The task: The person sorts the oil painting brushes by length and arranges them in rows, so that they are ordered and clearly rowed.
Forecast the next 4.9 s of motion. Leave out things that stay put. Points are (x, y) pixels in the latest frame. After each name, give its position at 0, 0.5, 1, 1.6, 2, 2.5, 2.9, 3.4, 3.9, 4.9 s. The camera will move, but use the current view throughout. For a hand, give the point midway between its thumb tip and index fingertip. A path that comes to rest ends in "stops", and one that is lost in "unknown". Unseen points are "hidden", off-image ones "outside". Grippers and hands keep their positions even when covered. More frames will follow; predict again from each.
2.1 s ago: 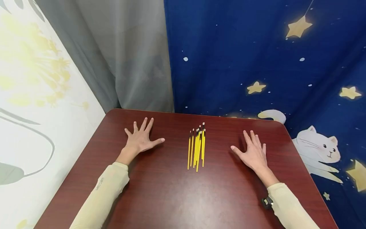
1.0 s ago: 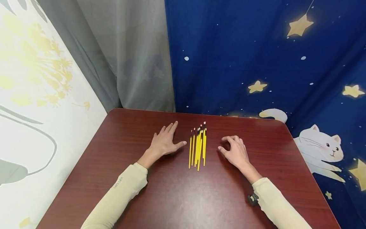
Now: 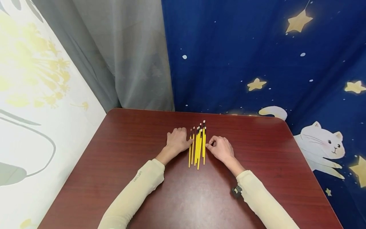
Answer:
thin yellow paintbrush: (190, 149) (190, 149) (190, 149) (189, 149) (189, 149) (187, 148) (185, 145) (182, 138) (180, 132) (179, 128)
yellow paintbrush: (205, 146) (205, 146) (204, 147) (207, 147) (207, 147) (207, 148) (207, 146) (197, 137) (188, 131) (182, 128)
left hand: (185, 136) (184, 143) (186, 144) (185, 144) (186, 144) (185, 143) (181, 141) (177, 134) (176, 129) (175, 122)
right hand: (204, 146) (204, 145) (204, 146) (205, 148) (206, 149) (205, 150) (204, 148) (197, 138) (186, 132) (181, 127)

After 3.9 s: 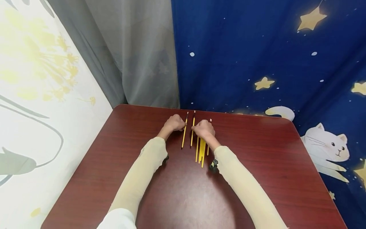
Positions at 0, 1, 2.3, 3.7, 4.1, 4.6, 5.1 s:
thin yellow paintbrush: (185, 130) (184, 126) (183, 126) (184, 123) stops
yellow paintbrush: (193, 129) (187, 126) (184, 126) (186, 123) stops
left hand: (181, 126) (180, 120) (179, 121) (197, 127) (195, 137) (194, 140) (194, 140)
right hand: (191, 130) (186, 125) (184, 126) (204, 136) (204, 142) stops

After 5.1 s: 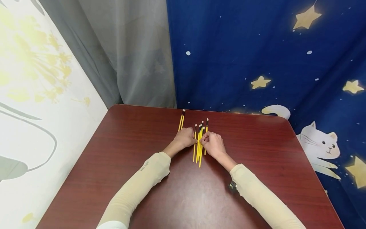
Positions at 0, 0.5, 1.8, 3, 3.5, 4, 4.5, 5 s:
yellow paintbrush: (195, 143) (195, 144) (195, 143) (194, 143) (193, 138) (188, 128) (186, 125) (184, 125)
yellow paintbrush: hidden hidden (201, 141) (201, 140) (201, 133) (194, 125) (188, 125) (186, 126)
left hand: (191, 140) (191, 140) (191, 141) (191, 141) (190, 136) (183, 125) (182, 122) (180, 123)
right hand: (199, 141) (199, 142) (201, 145) (199, 144) (199, 140) (192, 132) (187, 130) (185, 130)

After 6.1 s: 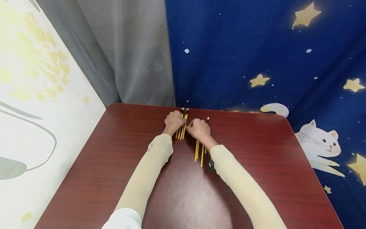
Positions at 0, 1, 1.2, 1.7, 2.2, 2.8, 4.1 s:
yellow paintbrush: (197, 143) (197, 143) (197, 143) (197, 144) (197, 145) (196, 144) (189, 124)
yellow paintbrush: (198, 141) (198, 141) (198, 141) (198, 141) (199, 141) (199, 141) (193, 125)
left hand: (180, 121) (199, 141) (198, 140) (192, 141) (192, 143) (190, 143) (185, 120)
right hand: (186, 130) (206, 140) (205, 139) (199, 139) (200, 140) (198, 139) (192, 126)

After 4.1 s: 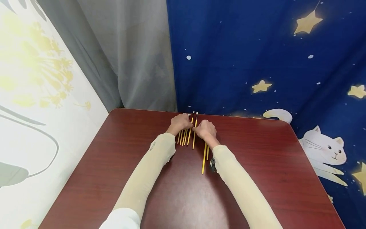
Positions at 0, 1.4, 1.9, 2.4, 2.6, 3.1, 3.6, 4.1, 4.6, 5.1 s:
left hand: (186, 125) (185, 124) (185, 122) (197, 134) (200, 141) (200, 147) stops
right hand: (193, 131) (193, 129) (195, 128) (207, 132) (208, 135) (208, 139) (208, 140) stops

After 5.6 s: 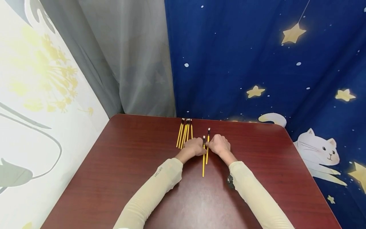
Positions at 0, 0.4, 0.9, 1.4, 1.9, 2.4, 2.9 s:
long yellow paintbrush: (204, 156) (203, 156) (198, 156) (184, 160) (174, 172) stops
long yellow paintbrush: (208, 146) (208, 147) (202, 149) (194, 161) (186, 172) (183, 175) (180, 176)
left hand: (200, 151) (200, 152) (194, 151) (178, 154) (170, 164) (169, 168) (170, 170)
right hand: (206, 146) (206, 147) (200, 148) (192, 160) (185, 171) (181, 173) (178, 174)

